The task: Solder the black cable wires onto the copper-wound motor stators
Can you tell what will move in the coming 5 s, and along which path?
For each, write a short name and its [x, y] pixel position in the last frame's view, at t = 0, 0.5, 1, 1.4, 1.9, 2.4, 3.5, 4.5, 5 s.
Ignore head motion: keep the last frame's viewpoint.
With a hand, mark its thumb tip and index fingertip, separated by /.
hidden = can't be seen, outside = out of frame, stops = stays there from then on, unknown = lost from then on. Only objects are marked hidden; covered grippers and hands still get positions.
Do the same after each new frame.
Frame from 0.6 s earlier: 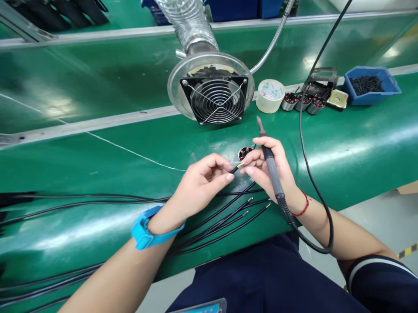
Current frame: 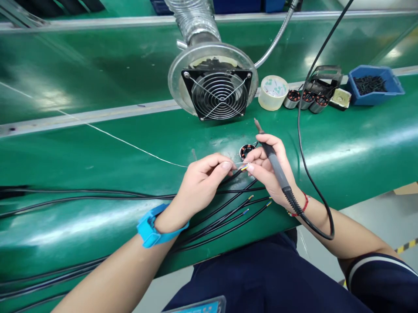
soldering iron: [275, 165] [271, 174] [291, 175] [292, 196] [291, 197] [291, 195] [262, 162] [258, 160] [249, 166]
copper-wound motor stator: [247, 152] [247, 152] [247, 152] [247, 152] [247, 152] [247, 152] [247, 154] [244, 153] [239, 157]
black cable: [140, 197] [136, 202] [132, 209] [140, 206] [143, 205] [144, 205] [144, 205] [142, 206] [144, 209]
left hand: [230, 162]/[234, 172] [246, 181]/[239, 191] [235, 159]/[233, 164] [232, 158]/[231, 162] [231, 157]/[231, 162] [229, 157]/[231, 161] [230, 156]/[232, 159] [229, 159]/[229, 161] [229, 159]/[228, 162]
right hand: [242, 168]/[257, 140] [242, 182]/[249, 155] [263, 163]/[262, 139] [264, 184]/[261, 174] [260, 183]/[258, 172] [261, 183]/[260, 170] [245, 161]/[239, 143] [246, 158]/[235, 139] [235, 164]/[226, 149]

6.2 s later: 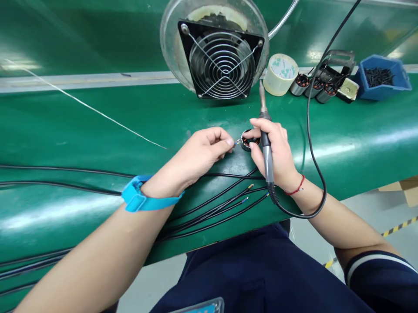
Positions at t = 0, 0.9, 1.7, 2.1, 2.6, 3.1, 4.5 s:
soldering iron: [266, 146] [270, 144] [321, 181] [320, 184] [319, 184] [309, 154] [279, 140]
black cable: [118, 194] [140, 178] [163, 175] [176, 174] [180, 174] [178, 176] [157, 178]
left hand: [235, 143]/[229, 148] [244, 133]/[240, 138] [246, 142]/[246, 151] [245, 142]/[245, 150] [246, 142]/[244, 150] [244, 141]/[243, 149] [247, 141]/[246, 146]
right hand: [252, 144]/[246, 123] [254, 147]/[252, 118] [293, 169]/[290, 159] [289, 173]/[284, 166] [288, 173]/[283, 164] [277, 138]/[271, 115] [254, 141]/[257, 116]

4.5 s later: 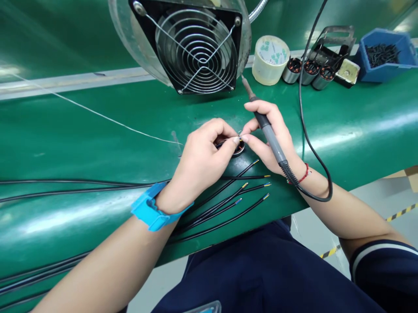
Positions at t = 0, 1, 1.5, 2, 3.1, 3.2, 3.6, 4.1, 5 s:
soldering iron: [270, 135] [304, 139] [313, 149] [311, 150] [270, 137] [271, 134] [272, 141] [272, 146] [265, 149]
copper-wound motor stator: [238, 145] [238, 145] [238, 145] [238, 145] [238, 145] [238, 144] [236, 152] [240, 158] [239, 151]
black cable: [134, 187] [146, 184] [150, 183] [151, 183] [141, 188] [137, 188] [109, 193] [113, 191] [111, 194]
left hand: [235, 138]/[235, 143] [229, 136]/[230, 140] [229, 137]/[230, 141] [229, 135]/[229, 139] [230, 133]/[231, 139] [230, 133]/[232, 138] [234, 143]/[233, 150] [236, 148]/[234, 156] [232, 142]/[228, 146]
right hand: [244, 138]/[242, 110] [269, 127]/[268, 111] [281, 135]/[273, 142] [282, 137]/[273, 145] [246, 137]/[244, 111] [245, 138]/[244, 111] [245, 150]/[243, 125] [242, 155]/[239, 129] [245, 148]/[239, 121]

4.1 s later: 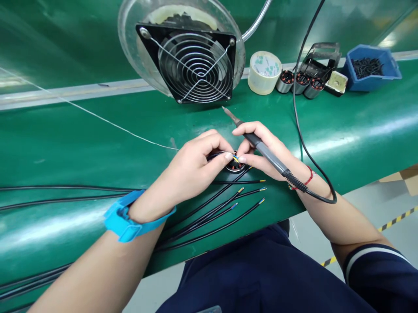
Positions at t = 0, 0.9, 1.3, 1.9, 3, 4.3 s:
soldering iron: [265, 151] [259, 154] [261, 152] [254, 147] [256, 150] [254, 156]
copper-wound motor stator: [234, 163] [234, 156] [236, 156] [234, 152] [231, 153] [235, 183]
black cable: [111, 197] [107, 199] [102, 203] [100, 204] [115, 195] [84, 186]
left hand: [231, 153]/[229, 161] [227, 149]/[223, 152] [230, 149]/[226, 153] [226, 146]/[221, 149] [227, 145]/[222, 150] [225, 163]/[233, 173]
right hand: [236, 161]/[234, 135] [240, 154]/[234, 128] [237, 151]/[234, 127] [242, 151]/[236, 129] [236, 151]/[239, 126] [223, 172]/[218, 153]

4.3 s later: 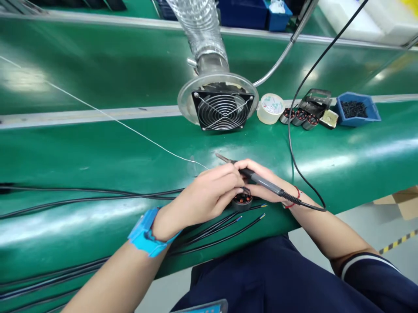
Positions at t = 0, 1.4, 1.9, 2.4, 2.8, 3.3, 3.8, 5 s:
soldering iron: [258, 179] [259, 183] [295, 131] [271, 160] [267, 166] [263, 167] [259, 173] [250, 162]
copper-wound motor stator: [242, 200] [207, 168] [189, 128] stops
copper-wound motor stator: [286, 116] [286, 116] [286, 116] [254, 155] [234, 162] [232, 165] [227, 166] [227, 168]
black cable: [134, 197] [73, 206] [129, 203] stops
left hand: [237, 185]/[242, 192] [199, 163]/[200, 168] [148, 110]/[163, 116] [196, 181]/[199, 187] [228, 160]/[229, 153] [225, 163]/[224, 161] [219, 162]/[218, 166] [215, 173]/[213, 178]
right hand: [233, 191]/[231, 175] [246, 175]/[240, 161] [287, 137]/[285, 127] [258, 162]/[260, 152] [250, 170]/[256, 154] [249, 169]/[254, 154] [237, 168]/[246, 152] [234, 162]/[239, 143]

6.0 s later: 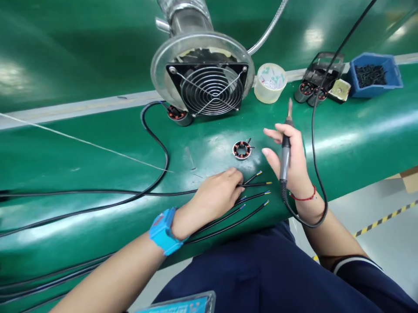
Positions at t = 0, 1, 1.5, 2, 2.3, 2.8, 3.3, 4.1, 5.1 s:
soldering iron: [286, 152] [298, 165] [296, 169] [283, 167] [276, 171] [277, 170] [286, 191] [281, 187] [268, 164]
black cable: [144, 193] [134, 193] [133, 192] [136, 194] [134, 195] [134, 205] stops
left hand: [239, 188]/[238, 188] [233, 182]/[231, 192] [233, 184]/[232, 191] [246, 162]/[243, 169] [244, 168]/[242, 177] [231, 157]/[228, 162] [229, 154]/[229, 158] stops
right hand: [263, 151]/[274, 129] [260, 173]/[273, 141] [259, 170]/[269, 144] [250, 169]/[263, 141] [245, 171]/[256, 155] [256, 160]/[258, 137] [261, 181]/[256, 170] [260, 180]/[260, 169] [246, 155]/[239, 139]

